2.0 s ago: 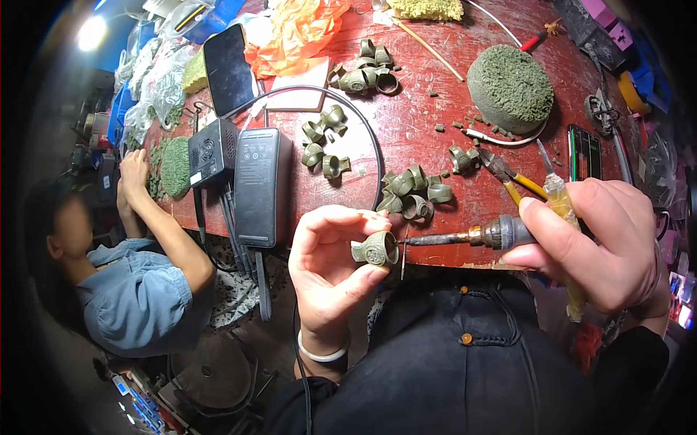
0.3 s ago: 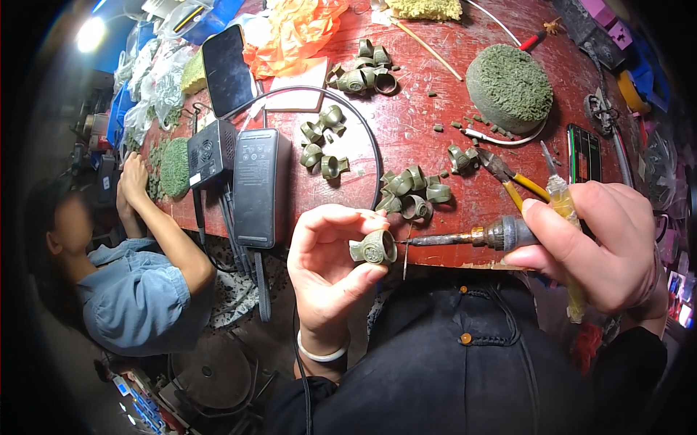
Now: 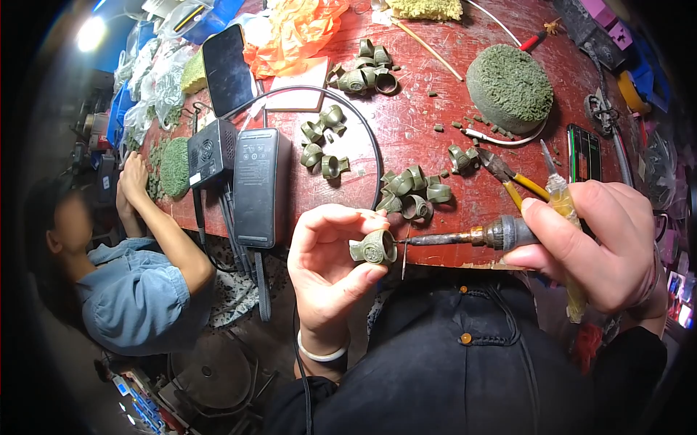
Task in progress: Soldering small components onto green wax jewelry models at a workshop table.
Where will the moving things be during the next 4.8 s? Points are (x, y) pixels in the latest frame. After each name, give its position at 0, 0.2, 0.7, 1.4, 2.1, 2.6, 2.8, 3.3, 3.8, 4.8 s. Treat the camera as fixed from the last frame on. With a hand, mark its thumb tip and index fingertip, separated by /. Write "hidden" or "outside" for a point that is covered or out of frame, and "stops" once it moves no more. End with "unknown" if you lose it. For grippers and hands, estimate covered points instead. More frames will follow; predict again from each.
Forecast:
soldering iron: (495, 234) (494, 234) (493, 234) (502, 229) (495, 234) (498, 231) (510, 224) (464, 203) (450, 207) (506, 206)
yellow-wrapped carving tool: (568, 235) (567, 235) (566, 235) (577, 231) (567, 234) (569, 232) (584, 224) (542, 244) (527, 239) (561, 234)
green wax ring: (375, 248) (374, 248) (375, 248) (371, 244) (375, 246) (373, 248) (373, 249) (426, 239) (437, 237) (393, 238)
right hand: (517, 267)/(539, 212) (513, 268)/(538, 211) (513, 268)/(534, 210) (522, 260)/(543, 201) (518, 266)/(538, 211) (519, 267)/(540, 209) (526, 259)/(545, 199) (470, 250)/(488, 207) (457, 250)/(472, 200) (501, 236)/(520, 202)

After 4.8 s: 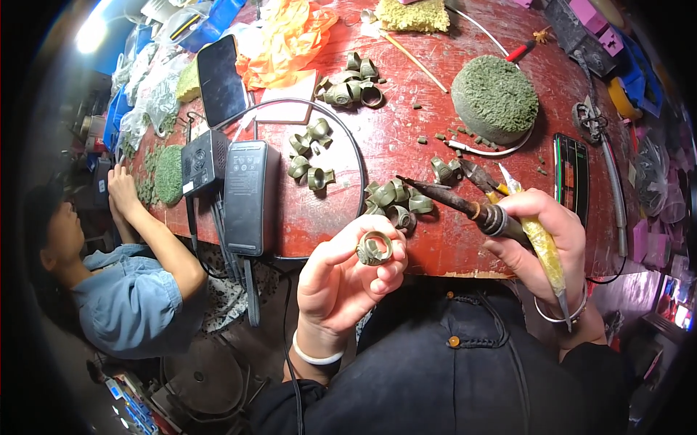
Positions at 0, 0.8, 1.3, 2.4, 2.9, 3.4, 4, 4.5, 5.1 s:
soldering iron: (487, 216) (547, 157) (550, 154) (479, 243) (471, 245) (472, 245) (481, 243) (490, 235) (476, 212)
yellow-wrapped carving tool: (541, 244) (573, 206) (577, 205) (530, 267) (523, 267) (523, 267) (529, 267) (534, 260) (519, 238)
green wax ring: (375, 248) (374, 251) (379, 251) (384, 248) (383, 250) (384, 250) (382, 248) (393, 249) (421, 243)
left hand: (338, 236)/(381, 232) (336, 249)/(374, 227) (342, 251)/(379, 226) (346, 245)/(385, 225) (345, 245)/(382, 224) (345, 245)/(383, 223) (345, 247)/(385, 223) (381, 275)/(371, 215) (411, 268)/(392, 213)
right hand: (481, 246)/(501, 212) (551, 174)/(563, 161) (553, 173)/(566, 163) (479, 265)/(498, 235) (476, 266)/(492, 237) (477, 265)/(492, 235) (481, 264)/(498, 234) (484, 259)/(503, 231) (460, 244)/(472, 208)

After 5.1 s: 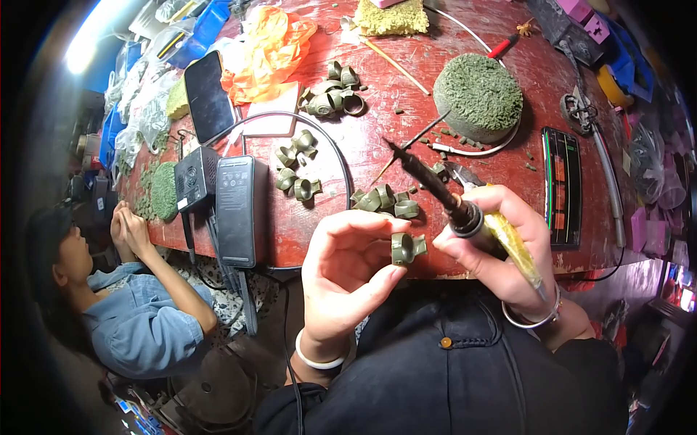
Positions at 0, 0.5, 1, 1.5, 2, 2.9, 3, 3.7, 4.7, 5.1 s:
soldering iron: (462, 214) (436, 194) (428, 201) (468, 184) (462, 197) (466, 196) (466, 196) (449, 235) (439, 243) (439, 244)
yellow-wrapped carving tool: (507, 238) (490, 234) (482, 238) (509, 226) (507, 233) (510, 234) (510, 235) (500, 255) (490, 264) (490, 264)
green wax ring: (406, 249) (409, 243) (421, 256) (408, 236) (406, 228) stops
green wax ring: (306, 189) (306, 189) (306, 189) (306, 189) (306, 189) (336, 229) (337, 229) (345, 238) (349, 247) (349, 248)
left hand: (399, 274)/(376, 221) (402, 265)/(381, 222) (409, 263)/(406, 247) (399, 248)/(403, 230) (309, 209)/(286, 195) (296, 219)/(331, 203) (297, 217)/(334, 205) (309, 223)/(342, 219) (313, 229)/(345, 224) (313, 230)/(346, 227)
right hand: (447, 248)/(457, 211) (433, 238)/(443, 204) (432, 237)/(444, 206) (459, 214)/(474, 191) (463, 224)/(472, 204) (467, 228)/(477, 204) (467, 228)/(477, 204) (449, 256)/(465, 229) (443, 262)/(459, 236) (443, 262)/(459, 236)

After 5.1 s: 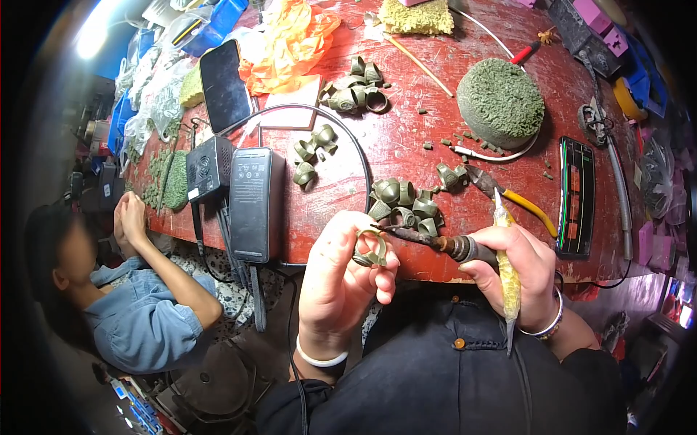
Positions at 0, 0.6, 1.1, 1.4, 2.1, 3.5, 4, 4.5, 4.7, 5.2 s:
soldering iron: (458, 248) (468, 241) (470, 236) (473, 234) (476, 228) (459, 242) (459, 241) stops
yellow-wrapped carving tool: (507, 271) (513, 266) (515, 264) (518, 263) (519, 259) (505, 266) stops
green wax ring: (369, 248) (358, 241) (376, 248) (379, 233) (377, 233) (375, 242) stops
left hand: (333, 227)/(367, 226) (322, 217)/(364, 234) (348, 239)/(368, 224) (392, 255)/(369, 217) (395, 251)/(369, 211) (393, 249)/(368, 216) stops
right hand: (461, 266)/(479, 241) (465, 261)/(486, 235) (467, 256)/(489, 232) (469, 252)/(492, 230) (471, 246)/(490, 225) (460, 259)/(475, 240) (460, 258)/(476, 241) (459, 257)/(475, 241) (459, 258)/(475, 241) (465, 255)/(480, 235)

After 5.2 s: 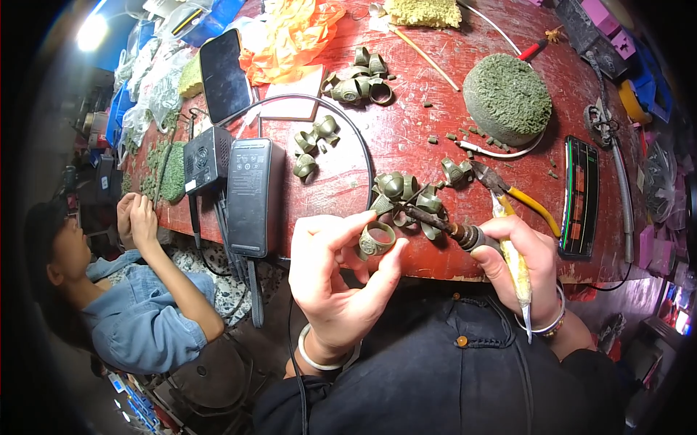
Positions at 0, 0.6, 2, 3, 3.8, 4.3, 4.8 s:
soldering iron: (467, 236) (475, 229) (473, 228) (480, 226) (463, 254) stops
yellow-wrapped carving tool: (514, 263) (519, 258) (518, 256) (525, 258) (513, 274) stops
green wax ring: (377, 239) (345, 216) (348, 204) stops
green wax ring: (304, 166) (304, 166) (310, 189) (365, 256) (370, 262) stops
left hand: (393, 247)/(368, 212) (362, 226)/(337, 193) (326, 209)/(310, 206) (328, 240)/(371, 231) (336, 243)/(379, 242) stops
right hand: (468, 253)/(484, 233) (473, 245)/(488, 228) (471, 247)/(487, 229) (476, 243)/(493, 225) (462, 273)/(481, 246) stops

